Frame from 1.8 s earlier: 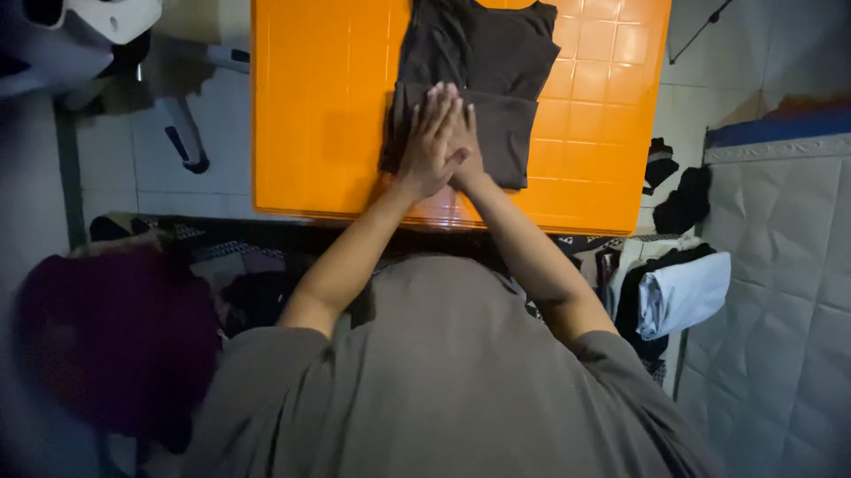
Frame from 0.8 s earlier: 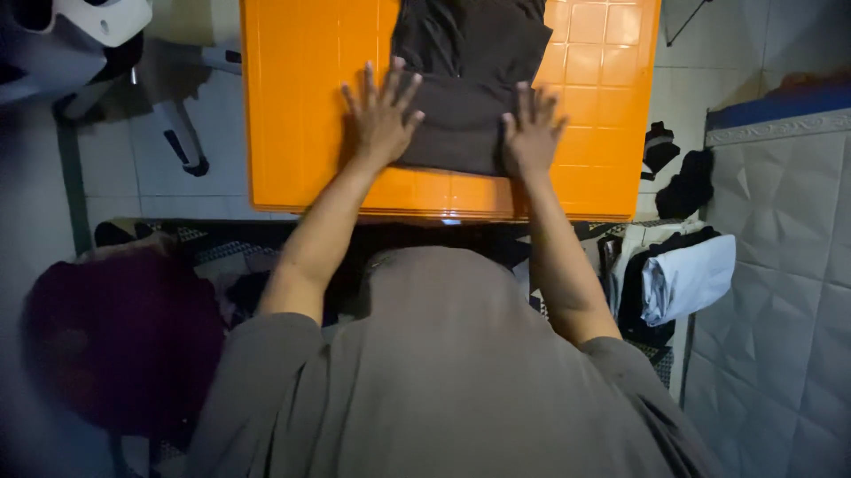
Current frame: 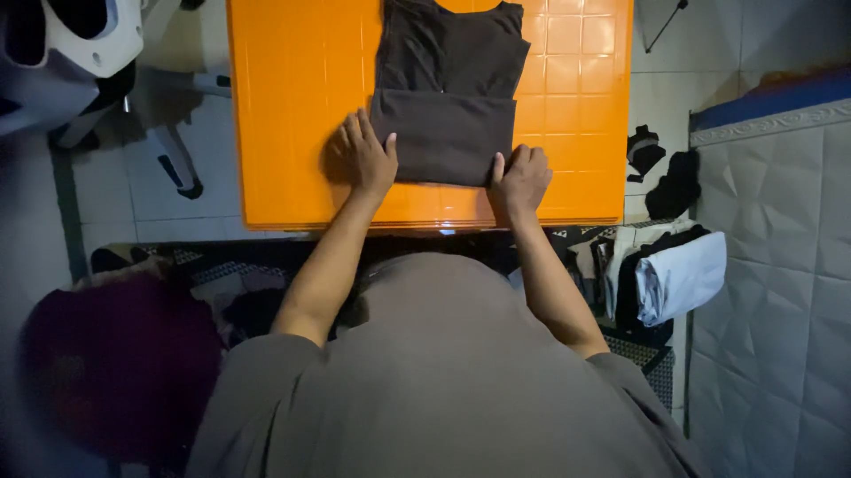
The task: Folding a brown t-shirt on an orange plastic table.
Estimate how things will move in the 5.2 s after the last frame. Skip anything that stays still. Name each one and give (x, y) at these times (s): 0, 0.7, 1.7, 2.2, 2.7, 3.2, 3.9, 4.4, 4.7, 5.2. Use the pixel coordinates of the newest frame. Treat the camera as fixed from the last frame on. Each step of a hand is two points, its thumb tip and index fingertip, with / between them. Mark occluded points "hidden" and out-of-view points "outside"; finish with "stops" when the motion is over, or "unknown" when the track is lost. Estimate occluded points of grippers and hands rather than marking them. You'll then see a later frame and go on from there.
brown t-shirt: (447, 96) (447, 119) (445, 124) (446, 125) (445, 116) (441, 94) stops
left hand: (397, 136)/(363, 106) (391, 190)/(364, 163) (374, 213)/(395, 158) (375, 200)/(398, 176) (388, 169)/(391, 156) (376, 69)/(371, 83) (374, 64)/(363, 66) (378, 104)/(366, 93) (369, 110)/(368, 98) (437, 94)/(414, 50)
right hand: (497, 155)/(517, 150) (498, 188)/(511, 204) (503, 205)/(483, 170) (494, 205)/(489, 182) (518, 154)/(513, 147) (510, 58)/(512, 72) (512, 54)/(515, 70) (507, 107)/(512, 122) (512, 107)/(517, 116) (459, 95)/(477, 57)

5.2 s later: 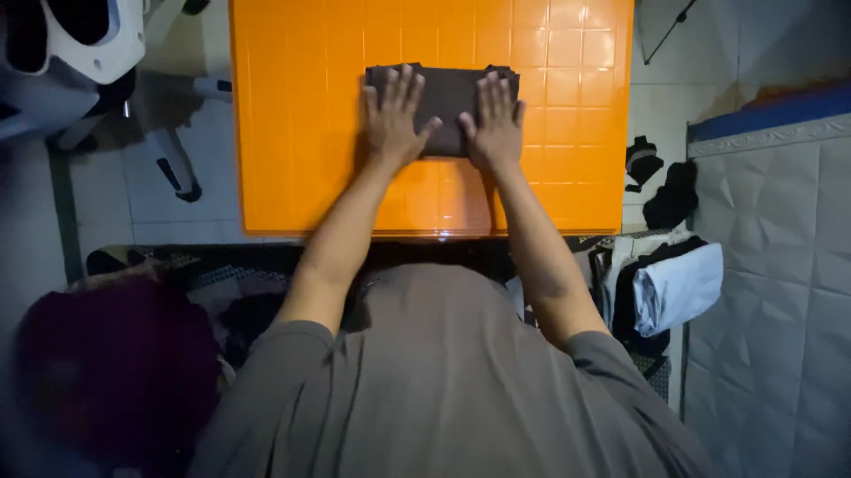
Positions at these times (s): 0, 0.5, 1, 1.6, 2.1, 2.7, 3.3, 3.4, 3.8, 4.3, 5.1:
left hand: (439, 114)/(416, 70) (386, 57)/(378, 62) (374, 56)/(369, 64) (381, 99)/(376, 104) (395, 141)/(371, 150) (368, 144)/(358, 147) (405, 105)/(369, 72) (399, 98)/(364, 64) (419, 115)/(391, 76) (412, 129)/(385, 93) (434, 64)/(408, 24)
right hand: (461, 115)/(479, 78) (508, 63)/(525, 67) (523, 63)/(529, 73) (509, 108)/(516, 122) (511, 135)/(525, 149) (520, 147)/(525, 150) (503, 101)/(536, 75) (496, 101)/(520, 70) (446, 110)/(455, 72) (471, 104)/(483, 72) (492, 106)/(505, 71)

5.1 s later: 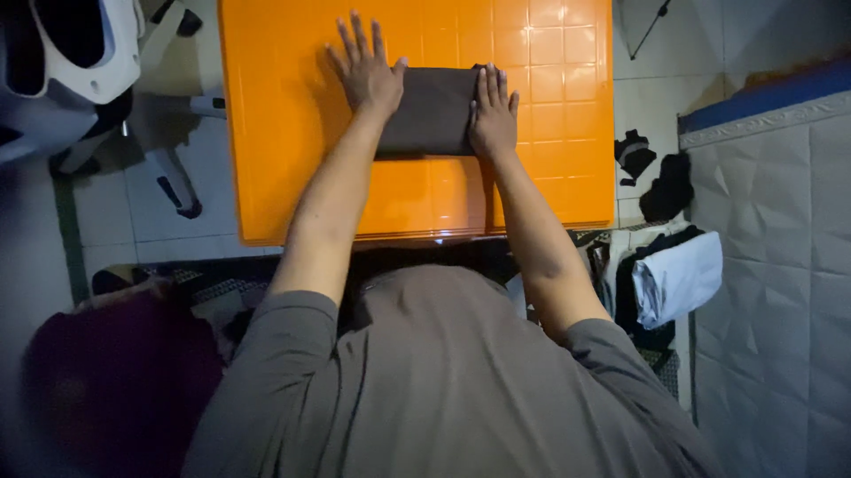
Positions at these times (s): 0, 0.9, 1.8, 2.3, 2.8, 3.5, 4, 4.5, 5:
brown t-shirt: (436, 112) (436, 112) (436, 114) (459, 121) (448, 110) (400, 90) (417, 104) (428, 115) (427, 115)
left hand: (416, 66)/(388, 28) (433, 111)/(429, 71) (391, 113)/(352, 86) (423, 144)/(401, 131) (443, 114)/(433, 79) (409, 84)/(414, 75) (355, 90)/(366, 85) (376, 116)/(358, 116) (370, 113)/(360, 121)
right hand: (477, 105)/(487, 69) (474, 107)/(492, 73) (478, 121)/(509, 108) (510, 118)/(515, 133) (468, 115)/(479, 125) (405, 146)/(410, 131) (485, 99)/(465, 91) (481, 94)/(497, 85) (491, 94)/(500, 106)

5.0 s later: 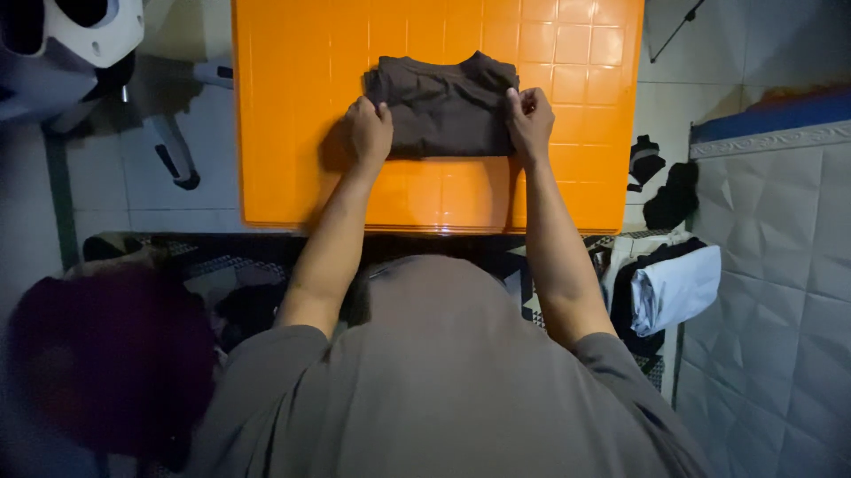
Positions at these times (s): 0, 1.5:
left hand: (384, 102)/(373, 110) (405, 107)/(384, 68)
right hand: (509, 92)/(518, 105) (498, 88)/(519, 58)

